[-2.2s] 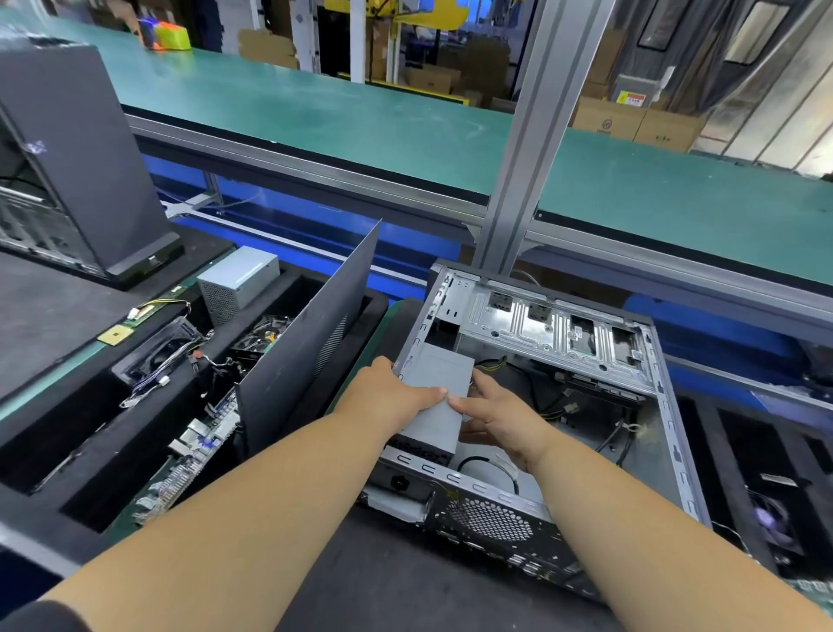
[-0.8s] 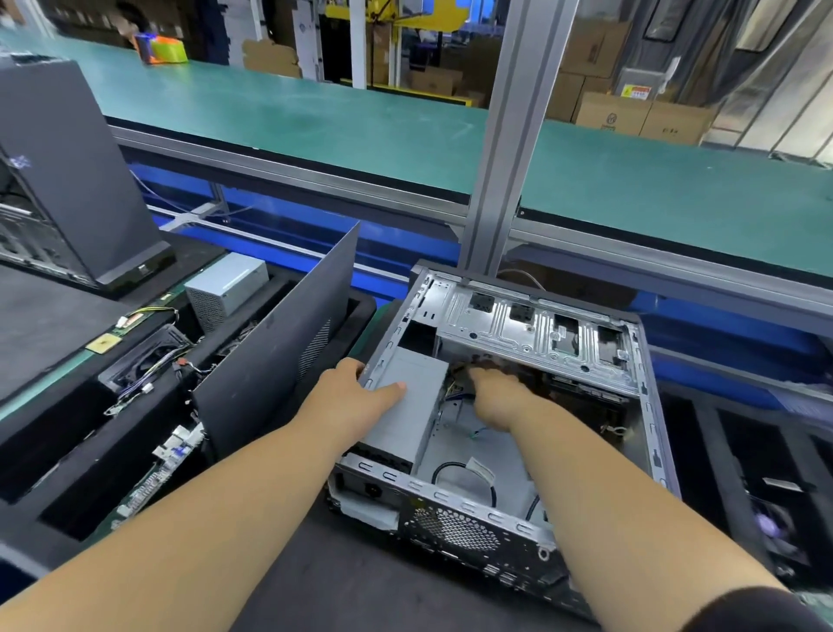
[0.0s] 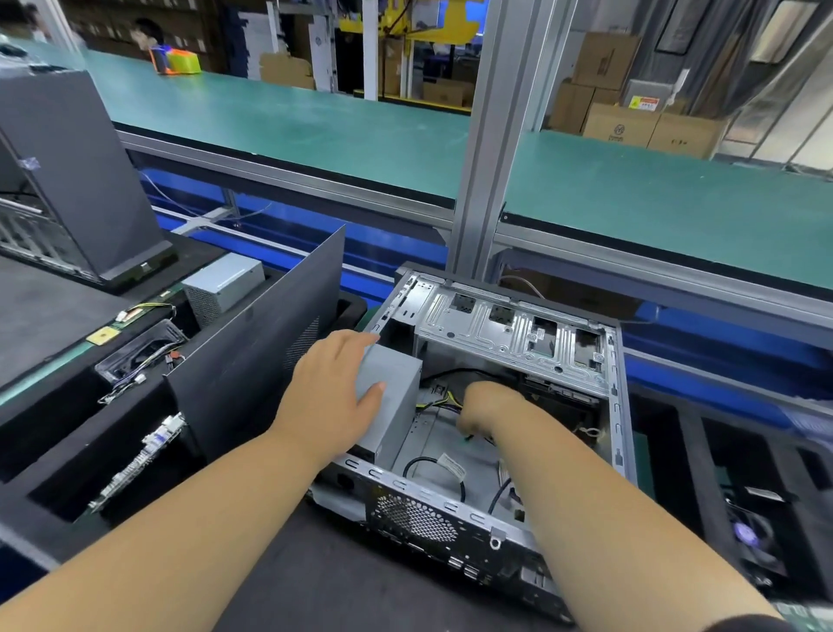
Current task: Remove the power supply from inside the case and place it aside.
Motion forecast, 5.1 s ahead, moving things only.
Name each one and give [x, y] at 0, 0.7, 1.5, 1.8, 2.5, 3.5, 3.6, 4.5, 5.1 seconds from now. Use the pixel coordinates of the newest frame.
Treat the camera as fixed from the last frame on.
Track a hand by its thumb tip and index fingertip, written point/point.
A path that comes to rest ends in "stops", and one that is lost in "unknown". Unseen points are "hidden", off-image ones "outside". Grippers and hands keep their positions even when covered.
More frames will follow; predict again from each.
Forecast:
gray power supply with cable bundle: [387, 401] [376, 380] [376, 380] [376, 380] [376, 380] [366, 405] [364, 407] [373, 405] [368, 397]
left hand: [381, 382]/[376, 335] [451, 429]/[482, 379] [473, 437]/[436, 429] [470, 416]/[445, 415] [474, 390]/[450, 398] [401, 327]/[386, 347] [395, 332]/[382, 340] [381, 375]/[369, 340] [384, 371]/[365, 345]
right hand: [468, 426]/[472, 425] [480, 422]/[470, 409] [518, 383]/[509, 388] [566, 387]/[555, 390] [591, 443]/[558, 438] [370, 381]/[390, 330] [355, 390]/[381, 325] [359, 396]/[401, 328] [345, 435]/[407, 317]

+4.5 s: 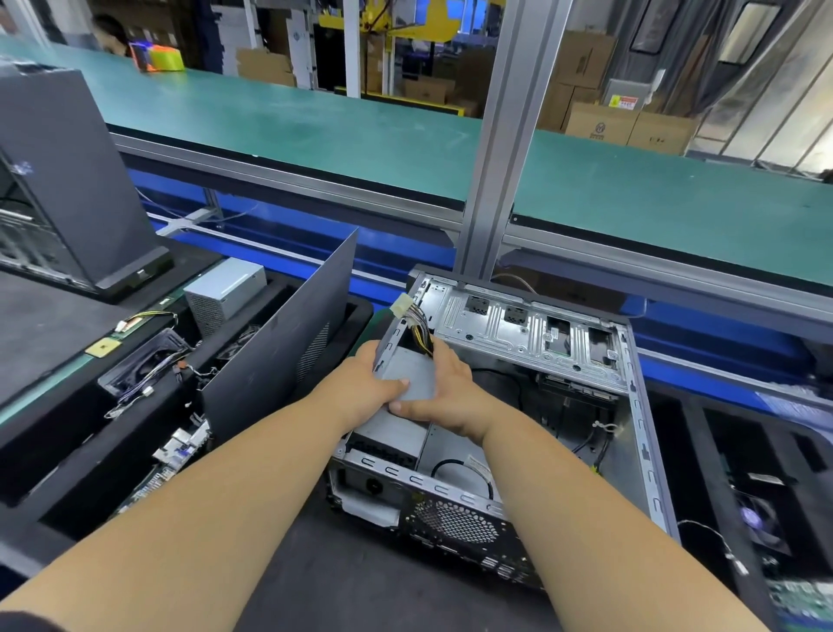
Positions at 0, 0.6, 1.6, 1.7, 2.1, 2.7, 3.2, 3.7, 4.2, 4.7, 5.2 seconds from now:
gray power supply with cable bundle: [400, 410] [393, 403] [389, 408] [390, 409] [392, 412] [408, 406] [423, 402] [463, 385] [521, 381] [619, 416] [647, 428]
left hand: [408, 381]/[392, 345] [410, 376]/[386, 350] [406, 364]/[387, 355] [406, 366]/[386, 357] [408, 378]/[382, 365] [420, 375]/[378, 356] [381, 347]/[390, 329] [469, 456]/[433, 335] [500, 439]/[482, 322] [577, 395]/[553, 313] [595, 389]/[612, 393]
right hand: [389, 403]/[424, 332] [379, 442]/[432, 322] [372, 444]/[391, 328] [372, 444]/[391, 328] [381, 451]/[398, 333] [398, 456]/[419, 336] [408, 438]/[430, 328] [439, 389]/[486, 319] [554, 337]/[579, 298] [764, 348]/[698, 303] [717, 421]/[721, 326]

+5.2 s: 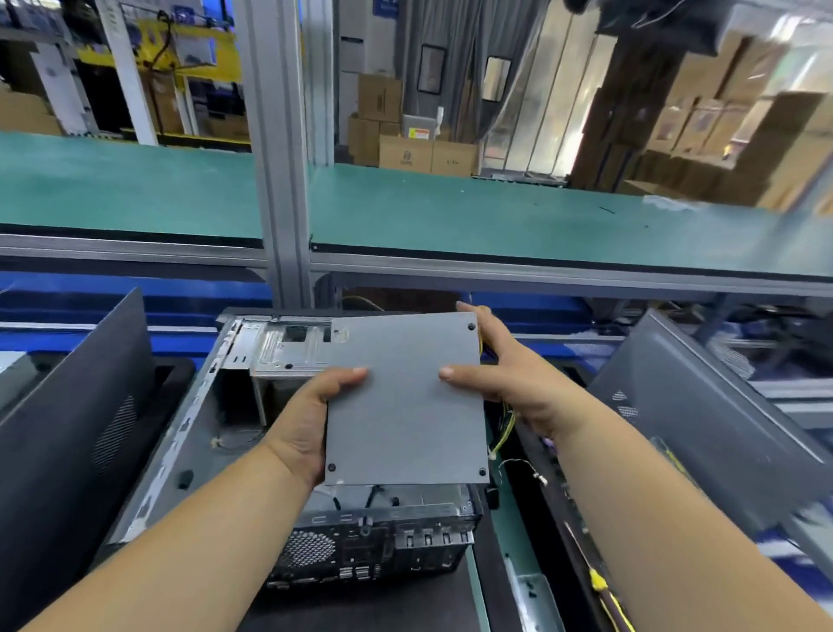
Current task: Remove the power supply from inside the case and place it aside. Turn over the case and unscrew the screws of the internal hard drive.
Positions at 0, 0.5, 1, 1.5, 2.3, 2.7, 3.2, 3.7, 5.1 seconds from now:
gray power supply with cable bundle: [406, 399] [453, 396] [548, 362] [526, 377] [497, 423] [487, 421] [495, 420] [498, 407] [498, 407]
open computer case: [293, 450] [293, 450] [293, 450] [293, 450] [293, 450] [293, 450] [293, 450] [325, 437] [255, 518]
left hand: [367, 380]/[382, 380] [417, 357]/[439, 364] [480, 401]/[477, 369] [485, 400]/[484, 365] [481, 399]/[474, 366] [479, 397]/[474, 368] [482, 398]/[475, 365] [421, 408]/[413, 371] [204, 509]/[164, 551]
right hand: [438, 377]/[447, 305] [465, 366]/[498, 317] [554, 329]/[582, 303] [512, 349]/[544, 330] [466, 398]/[500, 374] [462, 398]/[473, 377] [463, 363]/[494, 355] [420, 398]/[430, 367] [351, 512]/[370, 542]

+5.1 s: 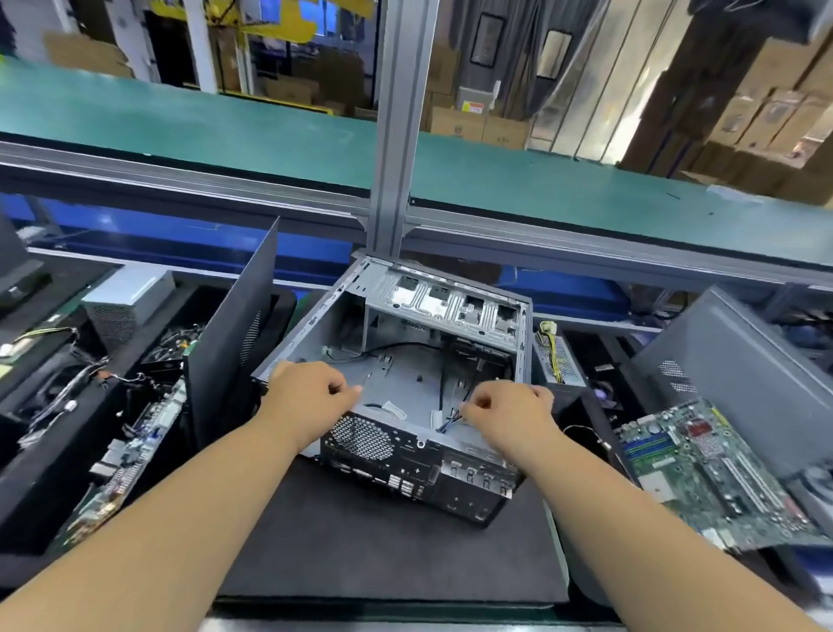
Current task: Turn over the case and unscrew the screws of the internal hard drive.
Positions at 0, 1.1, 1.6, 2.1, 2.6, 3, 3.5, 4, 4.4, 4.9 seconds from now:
open computer case: [410, 384] [423, 385] [412, 386] [400, 392] [408, 385] [427, 389] [436, 394] [440, 396] [426, 401] [387, 392]
left hand: [359, 382]/[333, 405] [383, 409]/[354, 372] [349, 390]/[342, 355] [330, 375]/[336, 336] [430, 426]/[434, 396] [440, 432]/[446, 441] [433, 430]/[442, 441] [407, 407]/[392, 428] [375, 389]/[354, 417] [345, 356]/[304, 379]
right hand: [466, 399]/[481, 422] [514, 367]/[516, 358] [497, 397]/[513, 390] [465, 421]/[505, 421] [513, 403]/[528, 407] [548, 403]/[555, 413] [556, 411]/[553, 413] [529, 441]/[538, 456] [493, 460]/[513, 488] [450, 454]/[464, 473]

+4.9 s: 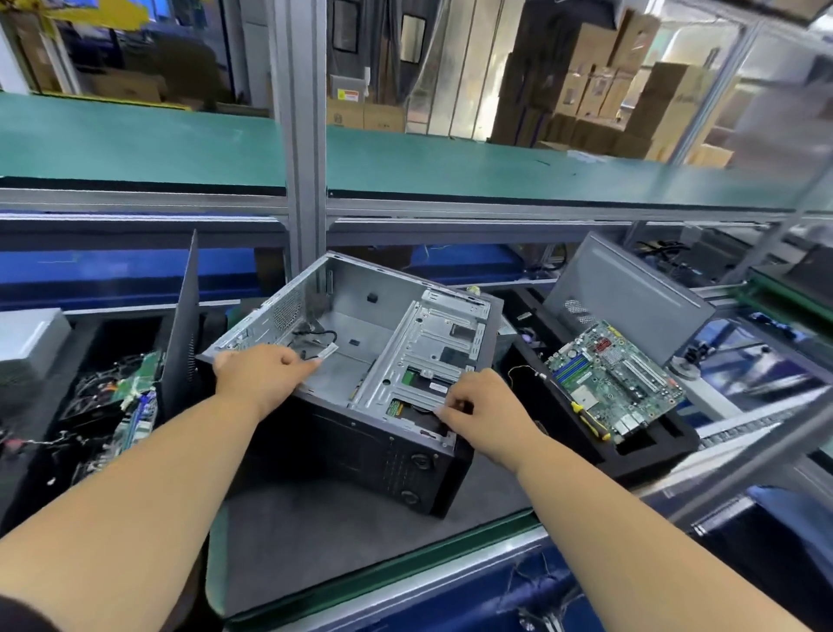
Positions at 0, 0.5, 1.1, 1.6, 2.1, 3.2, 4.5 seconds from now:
open computer case: [367, 371] [370, 374] [388, 369] [395, 365] [385, 357] [366, 354] [357, 352]
left hand: [316, 349]/[280, 381] [322, 374]/[286, 341] [391, 402]/[305, 385] [357, 410]/[300, 374] [306, 386]/[271, 340] [270, 375]/[248, 328] [429, 352]/[419, 314]
right hand: [437, 408]/[453, 420] [449, 363]/[455, 375] [467, 312]/[470, 292] [472, 318]/[481, 303] [468, 335]/[491, 320] [472, 339]/[482, 345] [529, 341]/[526, 360]

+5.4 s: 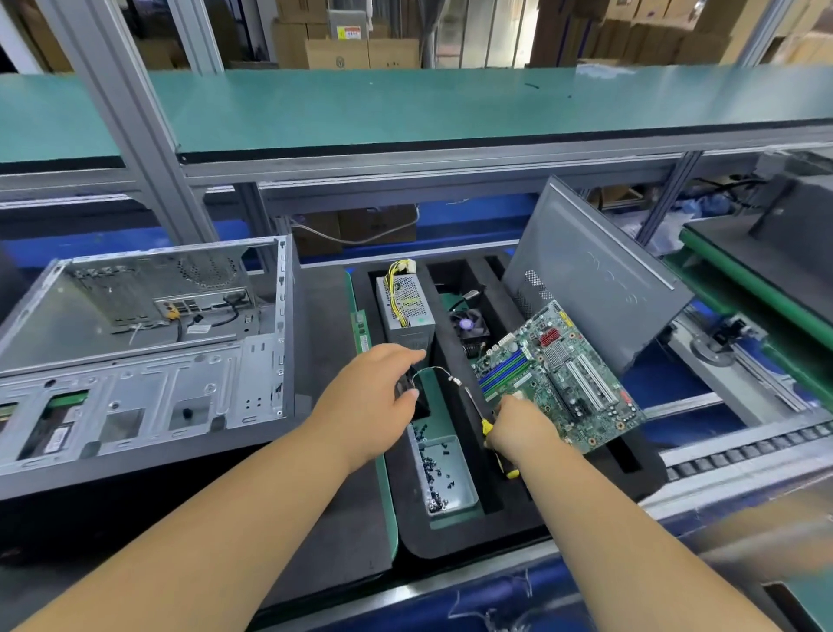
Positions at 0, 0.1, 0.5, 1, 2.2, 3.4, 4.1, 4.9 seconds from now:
yellow and black screwdriver: [491, 433] [489, 432] [492, 371] [346, 304] [113, 342] [20, 312] [23, 315] [11, 315]
left hand: [412, 385]/[424, 345] [413, 388]/[425, 348] [403, 378]/[415, 336] [271, 369]/[288, 320] [69, 379]/[83, 356] [86, 366]/[86, 367] [93, 363]/[93, 366] [92, 372]/[82, 370]
right hand: [494, 434]/[500, 418] [490, 440]/[501, 425] [488, 378]/[501, 374] [355, 303]/[353, 302] [113, 348]/[114, 334] [30, 306]/[1, 282] [7, 281]/[11, 283] outside

